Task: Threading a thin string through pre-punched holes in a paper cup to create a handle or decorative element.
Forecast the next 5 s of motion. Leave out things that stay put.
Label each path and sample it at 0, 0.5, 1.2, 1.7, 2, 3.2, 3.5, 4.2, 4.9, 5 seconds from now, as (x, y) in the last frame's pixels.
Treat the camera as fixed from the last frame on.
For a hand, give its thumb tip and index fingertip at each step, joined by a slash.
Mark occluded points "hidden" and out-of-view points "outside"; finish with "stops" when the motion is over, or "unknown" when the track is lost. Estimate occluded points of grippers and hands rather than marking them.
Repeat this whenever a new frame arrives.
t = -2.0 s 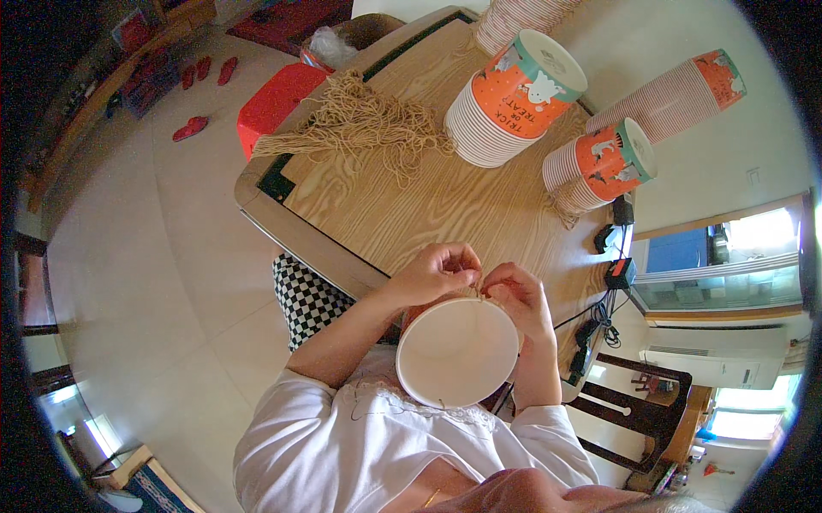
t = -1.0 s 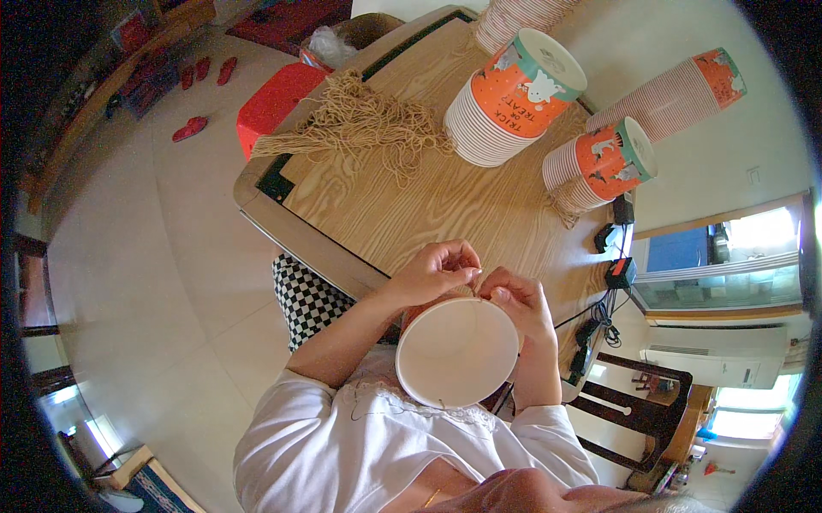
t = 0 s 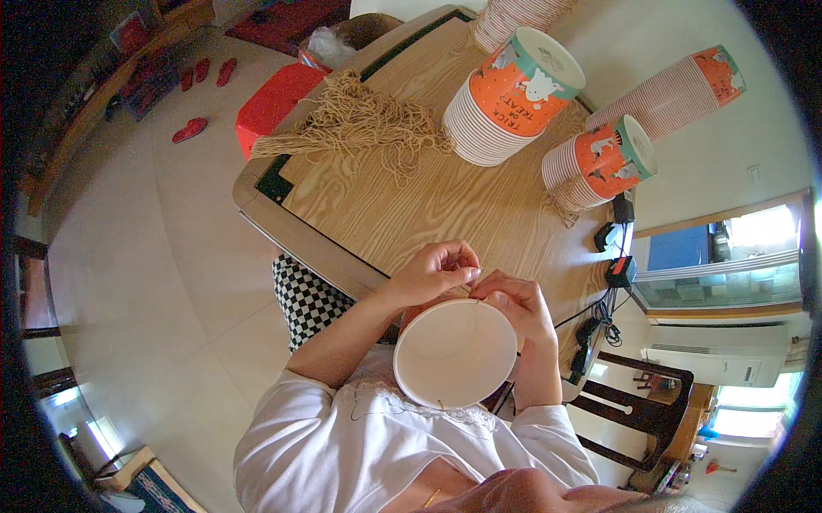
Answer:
left hand: (476, 275)/(474, 272) (475, 276)/(475, 274) (473, 272)/(473, 268) (472, 276)/(473, 274) (469, 284)/(469, 286) (459, 271)/(460, 272) (460, 276)/(461, 273) (456, 285)/(459, 283) stops
right hand: (491, 296)/(476, 297) (490, 299)/(474, 296) (473, 301)/(473, 297) (480, 285)/(483, 282) (480, 285)/(483, 282) (471, 296)/(470, 292) stops

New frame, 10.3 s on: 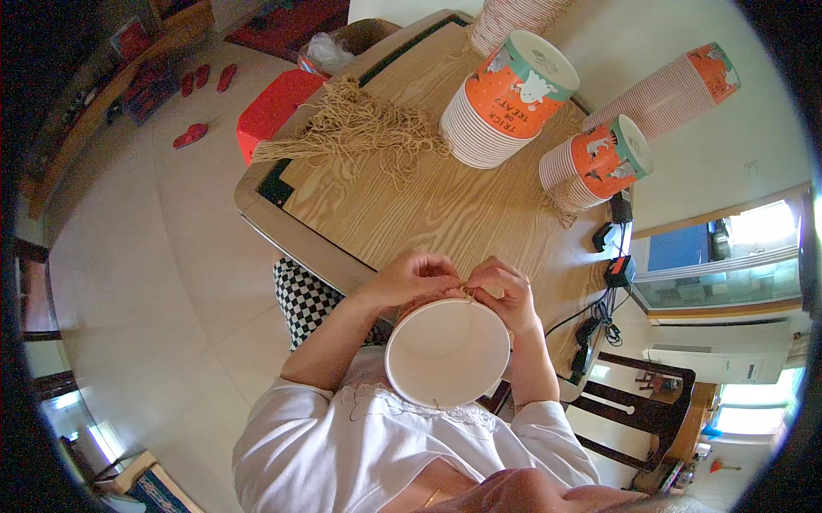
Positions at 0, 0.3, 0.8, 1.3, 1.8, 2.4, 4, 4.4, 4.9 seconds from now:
thin twine string: (465, 291) (465, 291) (464, 292) (469, 300) (476, 359) (445, 336) (435, 331) (429, 334) (421, 333)
left hand: (456, 285)/(457, 285) (455, 283)/(456, 286) (451, 290)/(453, 279) (427, 317)/(431, 292) (476, 337)/(480, 314) (464, 285)/(464, 278) (460, 285)/(458, 267) (454, 282)/(453, 269) (457, 284)/(455, 276)

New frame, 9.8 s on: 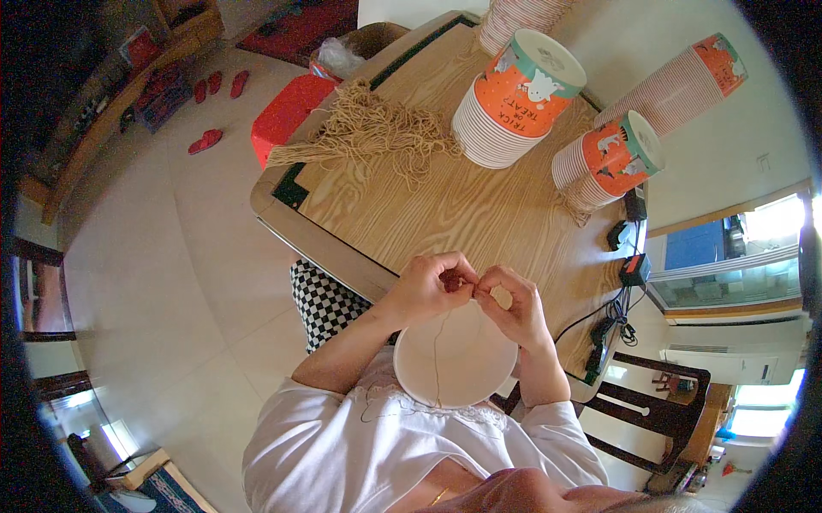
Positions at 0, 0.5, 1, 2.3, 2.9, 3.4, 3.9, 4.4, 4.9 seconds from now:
thin twine string: (438, 333) (439, 334) (437, 334) (448, 314) (443, 327) (444, 327) (446, 320) stops
left hand: (468, 288)/(473, 282) (474, 291)/(475, 280) (470, 292)/(473, 284) (466, 280)/(467, 272) (468, 284)/(470, 276) (469, 283)/(468, 278) (464, 273)/(465, 271) stops
right hand: (482, 294)/(482, 293) (479, 292)/(482, 288) (481, 293)/(482, 291) (478, 290)/(482, 287) (478, 288)/(480, 288) (483, 280)/(480, 280) (484, 277)/(481, 276) (478, 276)/(472, 274) (475, 275)/(477, 268)

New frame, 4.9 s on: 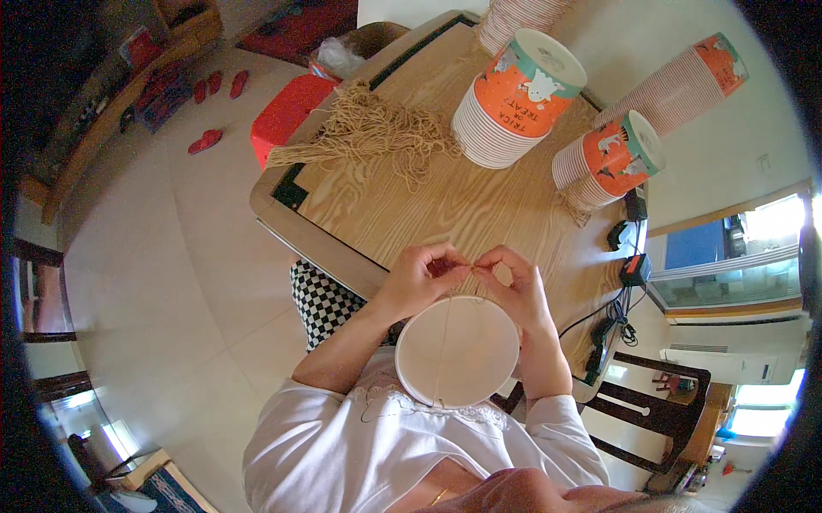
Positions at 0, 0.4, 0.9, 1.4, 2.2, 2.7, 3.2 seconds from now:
orange paper cup with white interior: (457, 351) (460, 348) (461, 346) (461, 347) (452, 318) (450, 314) (434, 326)
thin twine string: (447, 321) (421, 299) (421, 309) (419, 316) (430, 251) (387, 274) (378, 292)
left hand: (465, 272)/(460, 271) (431, 265)/(429, 262) (466, 277)/(464, 272) (466, 276)/(463, 274) (422, 237)/(423, 240) (369, 283)/(367, 256) (391, 310)/(391, 278)
right hand: (475, 276)/(477, 269) (481, 282)/(482, 281) (481, 276)/(481, 274) (473, 287)/(475, 280) (494, 318)/(494, 304) (425, 361)/(414, 326) (492, 297)/(483, 268)

